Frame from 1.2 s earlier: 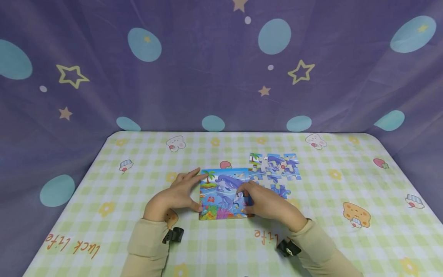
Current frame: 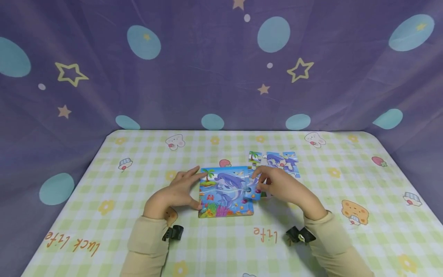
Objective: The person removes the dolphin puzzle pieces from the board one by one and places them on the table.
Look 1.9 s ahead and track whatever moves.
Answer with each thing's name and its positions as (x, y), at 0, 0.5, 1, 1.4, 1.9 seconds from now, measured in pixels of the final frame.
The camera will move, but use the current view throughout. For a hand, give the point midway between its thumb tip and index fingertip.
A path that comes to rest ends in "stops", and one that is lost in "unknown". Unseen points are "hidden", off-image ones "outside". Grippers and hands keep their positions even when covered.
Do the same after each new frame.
blue dolphin puzzle piece: (252, 189) (264, 183) (274, 180) (283, 177) hidden
right hand: (250, 183) (261, 176) (271, 172) (280, 171) unknown

